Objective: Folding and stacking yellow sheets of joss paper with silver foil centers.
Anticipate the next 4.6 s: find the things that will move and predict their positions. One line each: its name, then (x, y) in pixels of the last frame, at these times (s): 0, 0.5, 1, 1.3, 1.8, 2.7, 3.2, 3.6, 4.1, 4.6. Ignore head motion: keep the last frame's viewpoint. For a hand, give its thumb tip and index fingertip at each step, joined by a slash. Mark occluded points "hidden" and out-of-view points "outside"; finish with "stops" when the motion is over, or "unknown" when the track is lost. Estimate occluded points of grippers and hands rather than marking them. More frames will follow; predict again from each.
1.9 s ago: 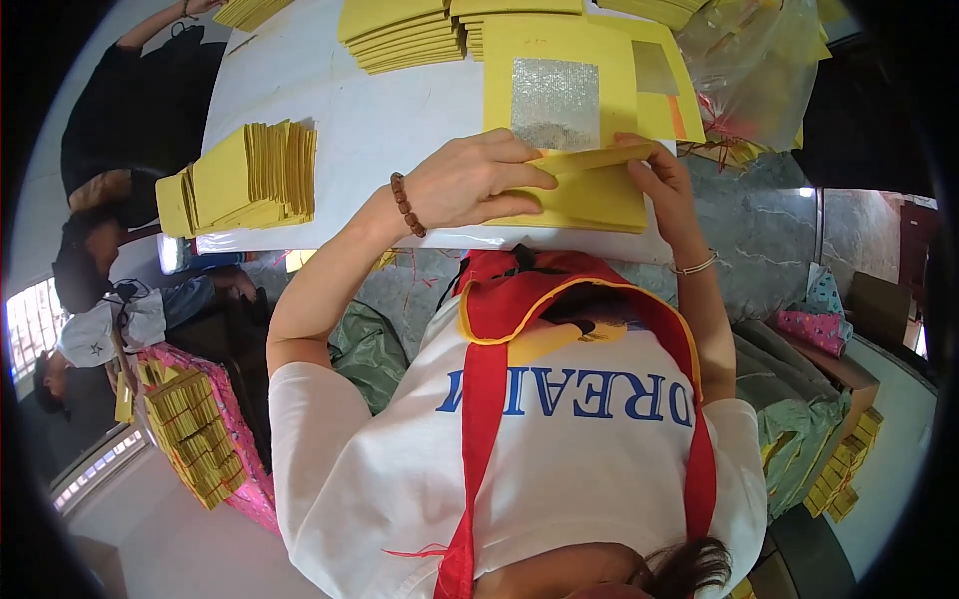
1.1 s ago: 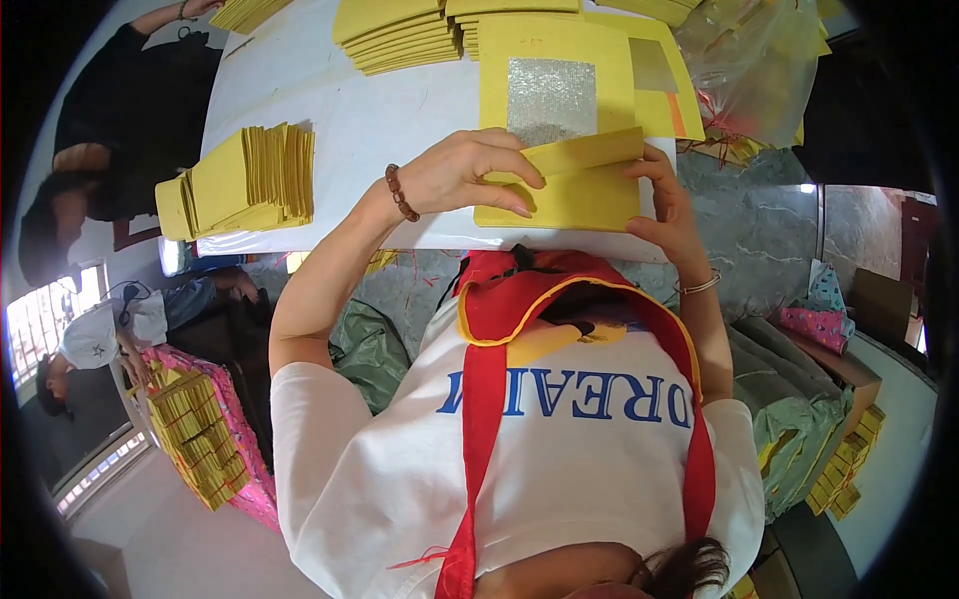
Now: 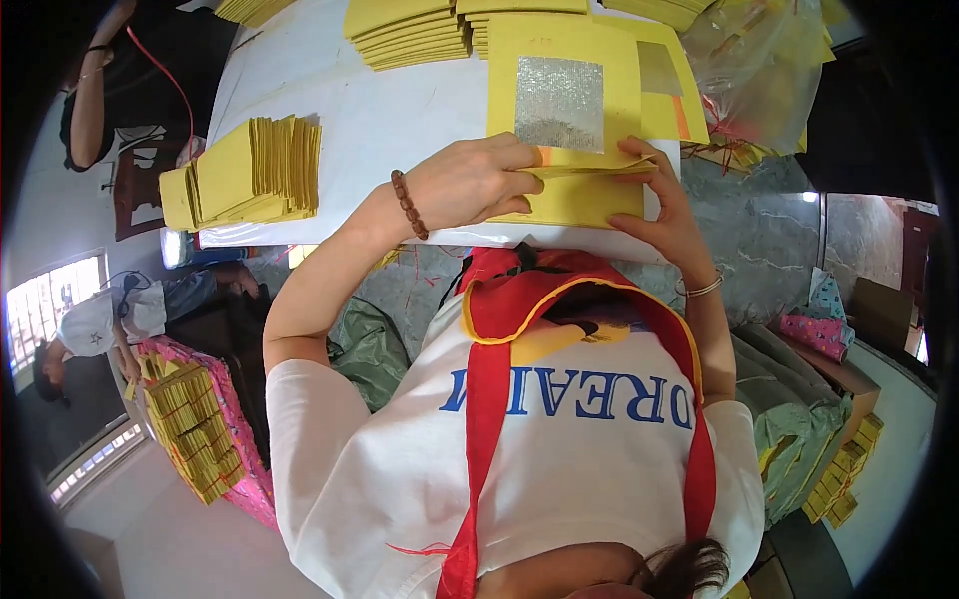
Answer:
left hand: (523, 211)/(531, 189) (526, 212)/(534, 188) (525, 215)/(530, 188) (520, 210)/(529, 189) (515, 199)/(521, 190) (518, 179)/(522, 170) (522, 179)/(524, 174) (520, 189)/(523, 181) (516, 179)/(520, 172) (528, 192)/(546, 157)
right hand: (612, 221)/(615, 181) (612, 221)/(615, 182) (612, 222)/(615, 183) (613, 221)/(614, 182) (615, 223)/(614, 185) (621, 190)/(616, 171) (622, 180)/(616, 161) (621, 180)/(615, 160) (630, 202)/(635, 158) (616, 173)/(622, 156)

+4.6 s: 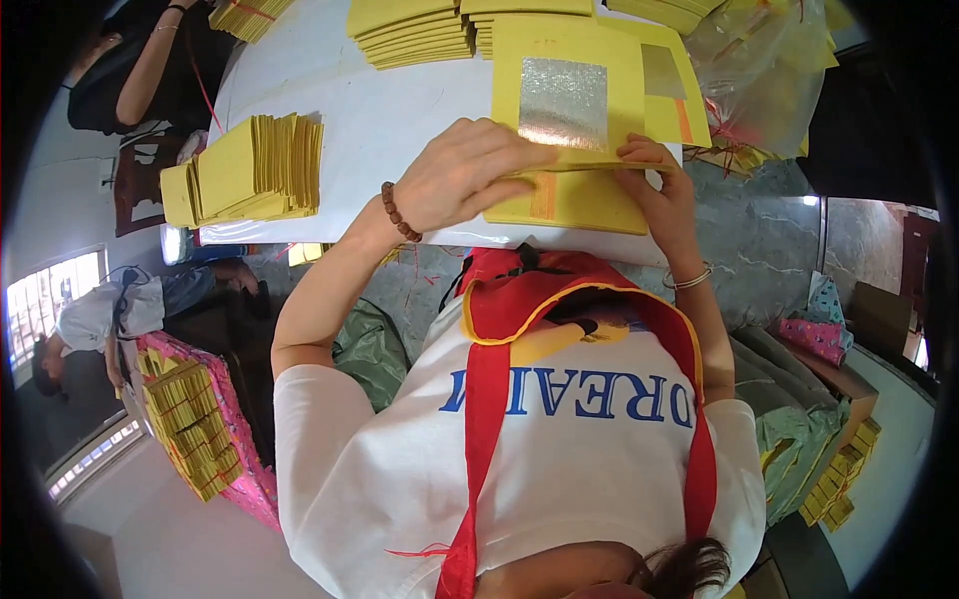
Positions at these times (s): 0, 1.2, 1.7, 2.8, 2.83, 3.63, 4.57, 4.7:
yellow joss paper bunch with silver foil: (568, 115) (575, 164) (569, 150) (572, 140) (572, 141) (571, 154) (475, 45) (431, 75)
left hand: (530, 195)/(548, 160) (508, 181)/(512, 169) (508, 148)/(498, 159) (513, 127)/(512, 89) (527, 129)/(532, 88) (578, 187)/(592, 129) (417, 107)/(433, 56) (402, 120)/(411, 83)
right hand: (617, 176)/(624, 159) (623, 216)/(620, 193) (623, 183)/(623, 152) (620, 171)/(620, 146) (619, 171)/(620, 146) (601, 240)/(595, 208) (659, 204)/(672, 159) (650, 199)/(654, 163)

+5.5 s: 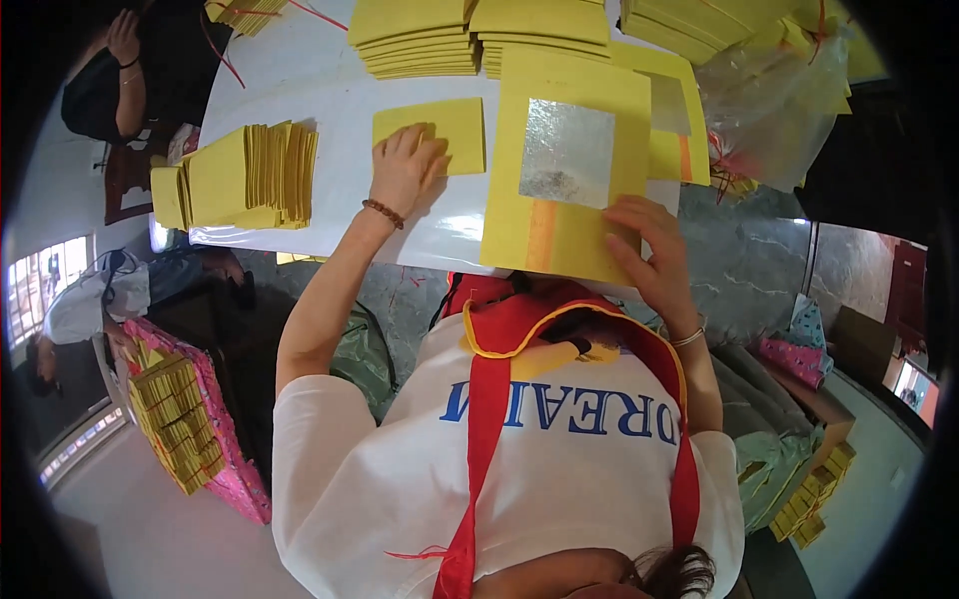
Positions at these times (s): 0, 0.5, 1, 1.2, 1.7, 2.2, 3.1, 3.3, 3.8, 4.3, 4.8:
yellow joss paper bunch with silver foil: (568, 159) (569, 164) (571, 163) (573, 160) (572, 158) (570, 159) (577, 185) (570, 227) (569, 207) stops
left hand: (435, 160)/(437, 142) (505, 271)/(525, 229) (510, 233)/(507, 223) (508, 223)/(502, 219) (507, 212)/(508, 217) (508, 218)/(511, 225) (488, 219)/(531, 206) (497, 255)/(520, 240) (516, 193)/(497, 196) (513, 171)/(512, 185) (511, 153)/(495, 131)
right hand: (618, 237)/(616, 215) (618, 232)/(612, 211) (655, 211)/(618, 207) (663, 219)/(620, 206) (638, 239)/(622, 201) (632, 247)/(621, 204) (628, 237)/(631, 204) (615, 275)/(615, 246) (629, 224)/(632, 189) (619, 211)/(617, 189) (617, 209)/(616, 186)

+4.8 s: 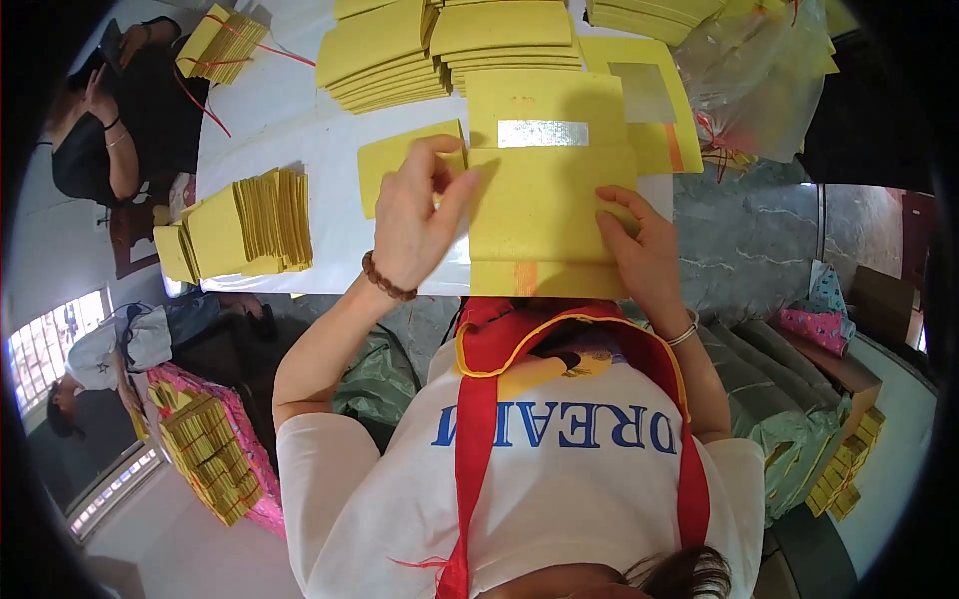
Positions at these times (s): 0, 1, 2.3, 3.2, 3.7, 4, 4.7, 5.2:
yellow joss paper bunch with silver foil: (405, 162) (405, 162) (430, 201) (418, 176) hidden hidden hidden hidden
yellow joss paper bunch with silver foil: (548, 219) (554, 221) (290, 224) (250, 240) (387, 180) (404, 169) (417, 168) (412, 169)
left hand: (485, 180)/(466, 160) (566, 277)/(579, 209) (277, 248)/(277, 231) (271, 281)/(263, 263) (397, 213)/(408, 179) (417, 200)/(427, 162) (439, 190)/(409, 153) (463, 188)/(448, 148)
right hand: (603, 217)/(601, 193) (573, 297)/(581, 241) (466, 299)/(453, 280) (398, 185)/(408, 178) (422, 111)/(424, 114) (415, 120)/(421, 120) (551, 112)/(541, 105) (637, 165)/(630, 155)

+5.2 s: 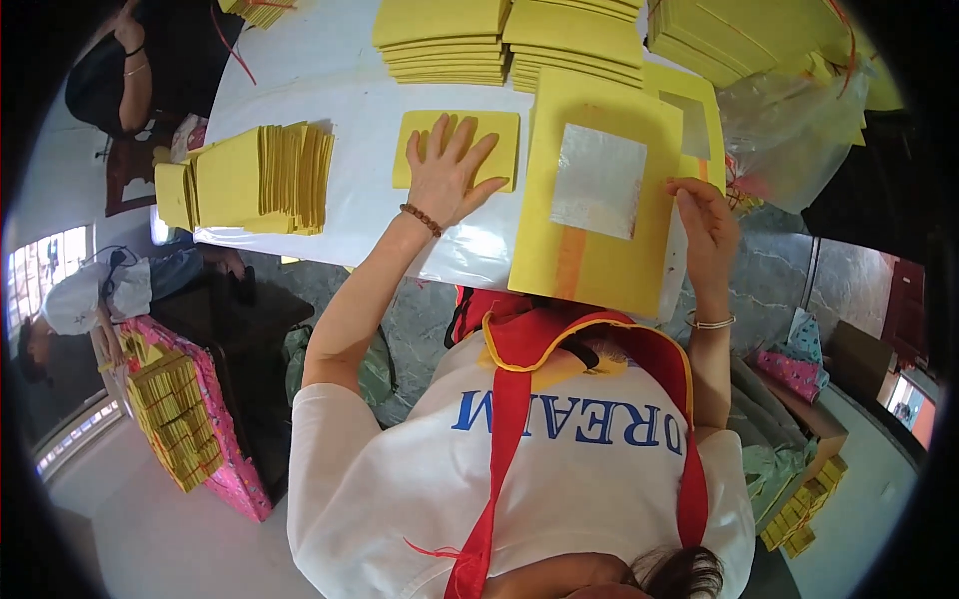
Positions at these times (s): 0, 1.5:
left hand: (497, 181)/(489, 138) (534, 257)/(536, 252)
right hand: (681, 194)/(674, 184) (675, 234)/(639, 228)

